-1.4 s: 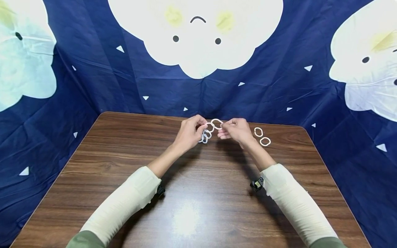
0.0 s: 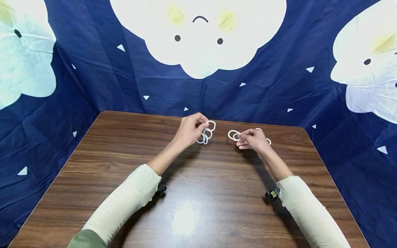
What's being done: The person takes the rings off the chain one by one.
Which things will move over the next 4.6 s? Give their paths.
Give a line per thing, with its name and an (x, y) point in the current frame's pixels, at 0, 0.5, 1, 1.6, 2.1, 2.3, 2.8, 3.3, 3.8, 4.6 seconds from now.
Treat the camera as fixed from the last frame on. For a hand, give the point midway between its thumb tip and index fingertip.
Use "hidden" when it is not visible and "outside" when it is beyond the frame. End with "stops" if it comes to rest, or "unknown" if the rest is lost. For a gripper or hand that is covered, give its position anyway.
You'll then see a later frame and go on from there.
white plastic oval ring: (234, 135) (236, 140) (237, 144) stops
right hand: (234, 136) (236, 139) (236, 143) (238, 146) (237, 146) (236, 144) (231, 135) (226, 129) (220, 125) (212, 122)

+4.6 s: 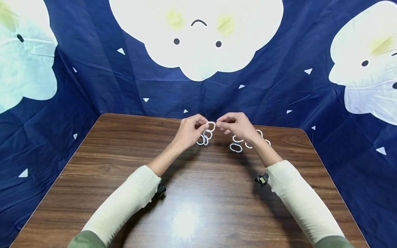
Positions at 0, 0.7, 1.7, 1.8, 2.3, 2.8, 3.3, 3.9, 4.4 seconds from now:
left hand: (203, 124) (203, 124) (203, 124) (202, 124) (200, 128) (203, 133) (203, 133) (199, 131) (200, 128)

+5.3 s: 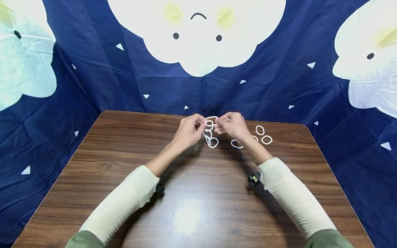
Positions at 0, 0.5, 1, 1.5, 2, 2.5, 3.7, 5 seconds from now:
white plastic oval ring: (212, 121) (214, 119) (218, 121) (223, 127) (225, 134) stops
right hand: (211, 120) (214, 119) (218, 120) (222, 127) (224, 133) (225, 135) (225, 129) (215, 121)

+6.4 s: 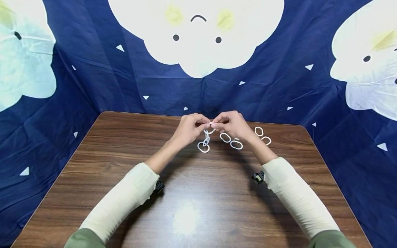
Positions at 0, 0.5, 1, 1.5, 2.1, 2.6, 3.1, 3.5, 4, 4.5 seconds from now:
white plastic oval ring: (211, 127) (212, 125) (212, 125) (212, 124) (212, 122) (211, 122) (212, 123) (212, 122) (213, 123) (217, 121)
left hand: (205, 124) (202, 126) (204, 130) (207, 133) (203, 130) (201, 127) stops
right hand: (207, 126) (209, 123) (209, 122) (210, 121) (210, 120) (210, 119) (210, 121) (212, 122) (213, 123) (216, 121)

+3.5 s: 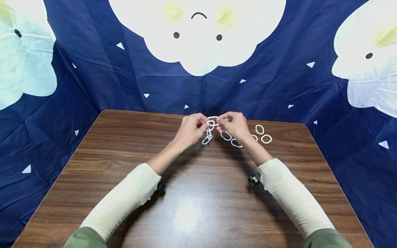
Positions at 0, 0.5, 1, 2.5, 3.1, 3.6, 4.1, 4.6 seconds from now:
white plastic oval ring: (213, 121) (213, 121) (217, 120) (230, 126) (228, 128) stops
right hand: (213, 120) (214, 121) (217, 119) (228, 126) (228, 128) (224, 123) (219, 120) (211, 120)

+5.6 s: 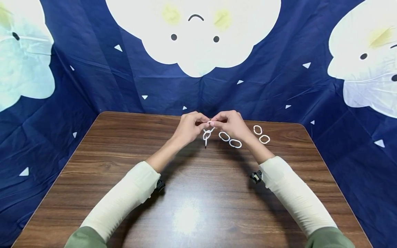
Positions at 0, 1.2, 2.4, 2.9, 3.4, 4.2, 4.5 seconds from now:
left hand: (204, 123) (202, 132) (202, 128) (202, 127) stops

